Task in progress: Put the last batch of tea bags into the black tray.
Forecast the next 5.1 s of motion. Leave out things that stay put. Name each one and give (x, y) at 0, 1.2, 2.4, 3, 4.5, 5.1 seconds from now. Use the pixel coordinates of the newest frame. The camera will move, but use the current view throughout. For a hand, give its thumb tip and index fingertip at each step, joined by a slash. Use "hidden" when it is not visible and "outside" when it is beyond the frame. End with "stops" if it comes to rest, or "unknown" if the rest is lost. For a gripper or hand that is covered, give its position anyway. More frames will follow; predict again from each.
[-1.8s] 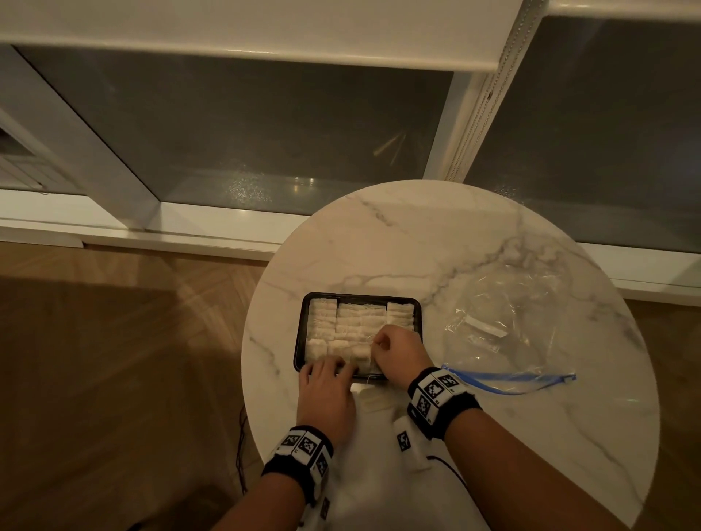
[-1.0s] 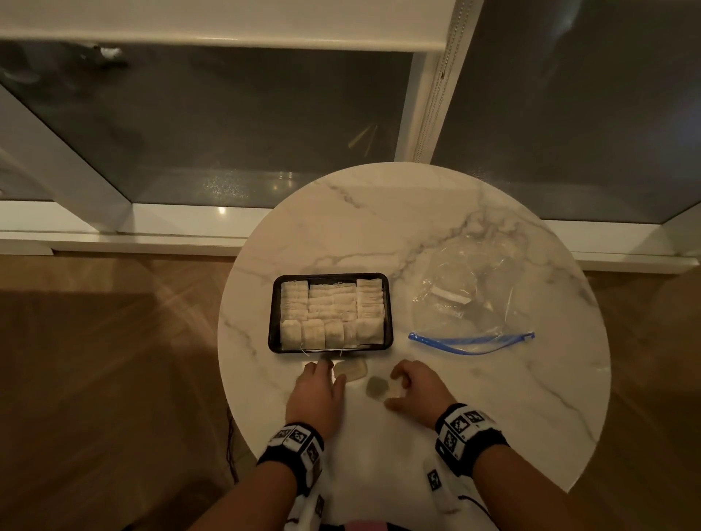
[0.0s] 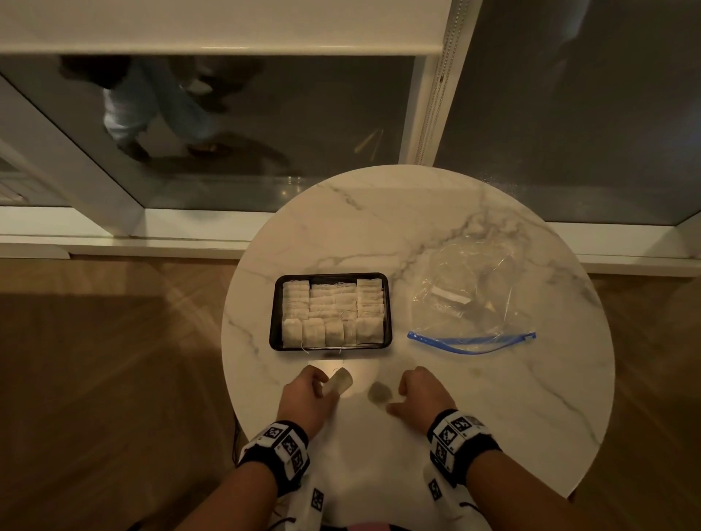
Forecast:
white tea bag: (338, 382) (327, 368) hidden hidden hidden hidden
white tea bag: (382, 393) (354, 358) (328, 345) (348, 341) (360, 323) (350, 330)
left hand: (339, 384)/(327, 382) (316, 352)/(329, 355) (337, 351)/(342, 365) (309, 362)/(314, 369) (271, 328)/(278, 338) (273, 328)/(268, 330)
right hand: (386, 404)/(400, 389) (357, 349)/(362, 345) (334, 341)/(331, 348) (353, 330)/(355, 337) (370, 321)/(370, 322) (361, 332)/(359, 325)

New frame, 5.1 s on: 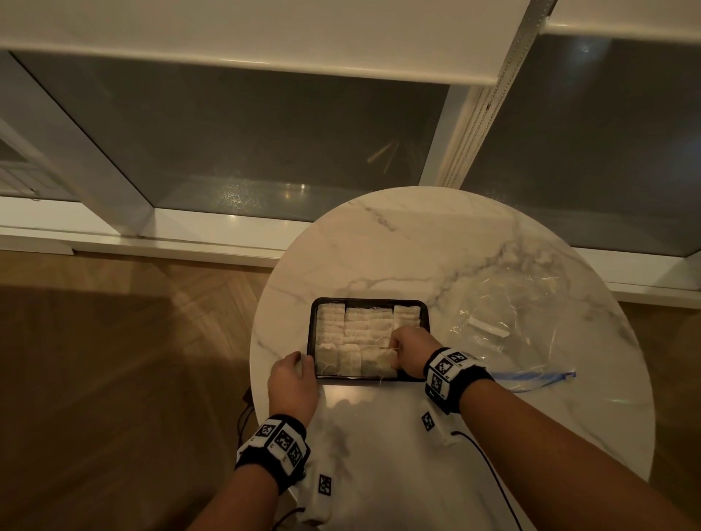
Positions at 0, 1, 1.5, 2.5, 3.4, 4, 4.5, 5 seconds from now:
white tea bag: (386, 359) (382, 357) (386, 356) (391, 371) (412, 365) (401, 378) (405, 360) (414, 349)
left hand: (306, 354)/(297, 353) (317, 359)/(307, 341) (364, 386)/(372, 376) (382, 371)/(378, 358) (395, 369)/(391, 359) (403, 378)/(405, 386) (400, 360)/(402, 369) (401, 377)/(401, 365)
right hand: (397, 362)/(394, 354) (395, 349)/(388, 345) (401, 345)/(390, 341) (407, 371)/(403, 365) (419, 355)/(416, 355) (405, 370)/(401, 373) (406, 350)/(405, 353) (416, 334)/(414, 336)

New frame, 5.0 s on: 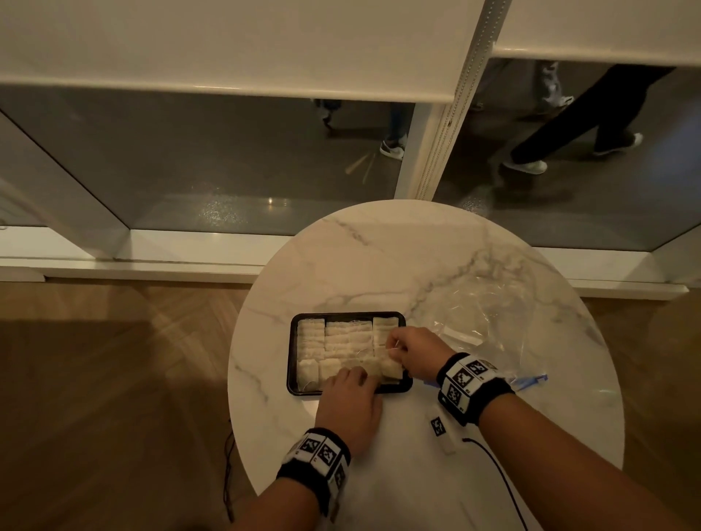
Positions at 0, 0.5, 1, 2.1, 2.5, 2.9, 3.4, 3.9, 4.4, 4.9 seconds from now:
left hand: (379, 394)/(379, 381) (374, 391)/(371, 389) (388, 388)/(387, 385) (382, 355)/(378, 348) (350, 406)/(338, 405) (348, 404)/(340, 397) (349, 403)/(346, 394) (347, 404)/(348, 392) (343, 390)/(347, 366) (360, 382)/(363, 350)
right hand: (391, 350)/(390, 352) (391, 370)/(387, 369) (403, 379)/(401, 378) (395, 385)/(403, 376) (361, 404)/(371, 395) (363, 402)/(367, 392) (360, 405)/(357, 397) (360, 407)/(355, 392) (391, 384)/(384, 365) (382, 402)/(376, 375)

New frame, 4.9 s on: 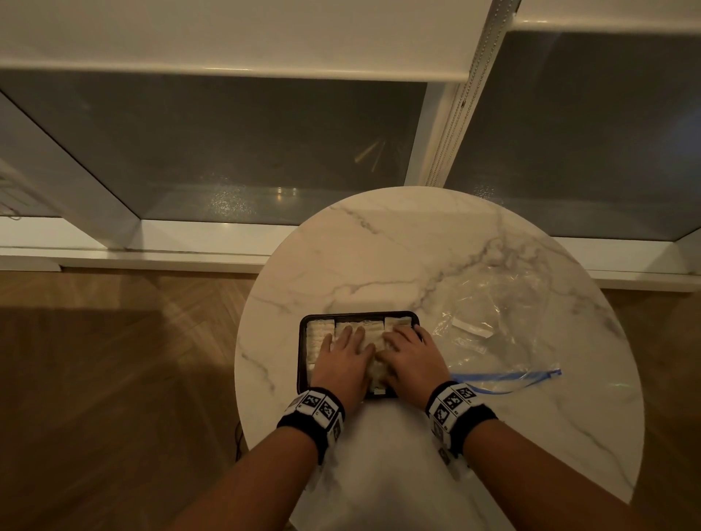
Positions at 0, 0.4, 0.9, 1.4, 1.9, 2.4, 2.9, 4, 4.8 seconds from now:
black tray of tea bags: (360, 355) (360, 355) (360, 355) (360, 355) (360, 355) (360, 355) (344, 350) (331, 335) (323, 335)
left hand: (367, 372)/(371, 340) (360, 368)/(341, 326) (357, 363)/(337, 324) (325, 378)/(327, 351) (338, 376)/(340, 348) (351, 370)/(345, 353) (288, 354)/(282, 368) (301, 356)/(282, 329) (333, 368)/(329, 371)
right hand: (389, 393)/(384, 366) (387, 378)/(385, 335) (374, 364)/(379, 319) (397, 386)/(385, 346) (383, 384)/(374, 352) (369, 382)/(370, 359) (402, 368)/(407, 376) (386, 354)/(392, 352) (378, 363)/(374, 360)

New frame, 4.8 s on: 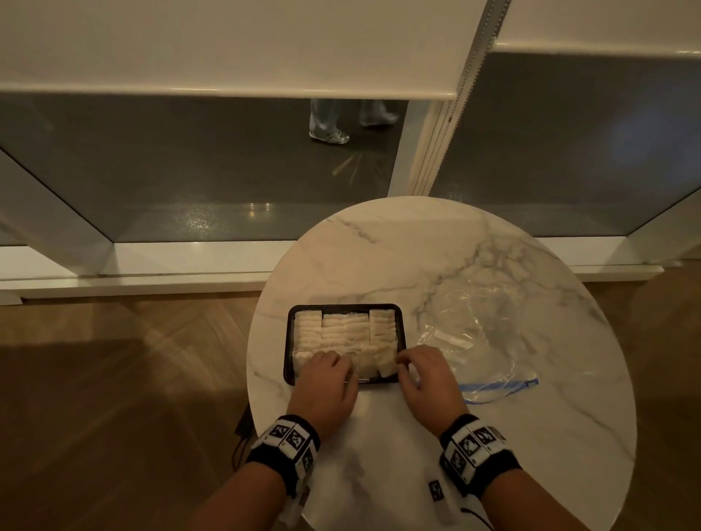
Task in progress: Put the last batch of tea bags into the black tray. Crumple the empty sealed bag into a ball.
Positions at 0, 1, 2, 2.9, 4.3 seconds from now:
clear zip bag with blue seal: (475, 342) (573, 353) (594, 392) (544, 416) outside
left hand: (356, 376)/(351, 379) (507, 414)/(513, 382) (457, 347)/(467, 347) (498, 359)/(490, 334) (661, 380)/(650, 380)
right hand: (399, 367)/(395, 364) (550, 384)/(546, 388) (616, 354)/(610, 332) (445, 449)/(469, 353) outside/(662, 358)

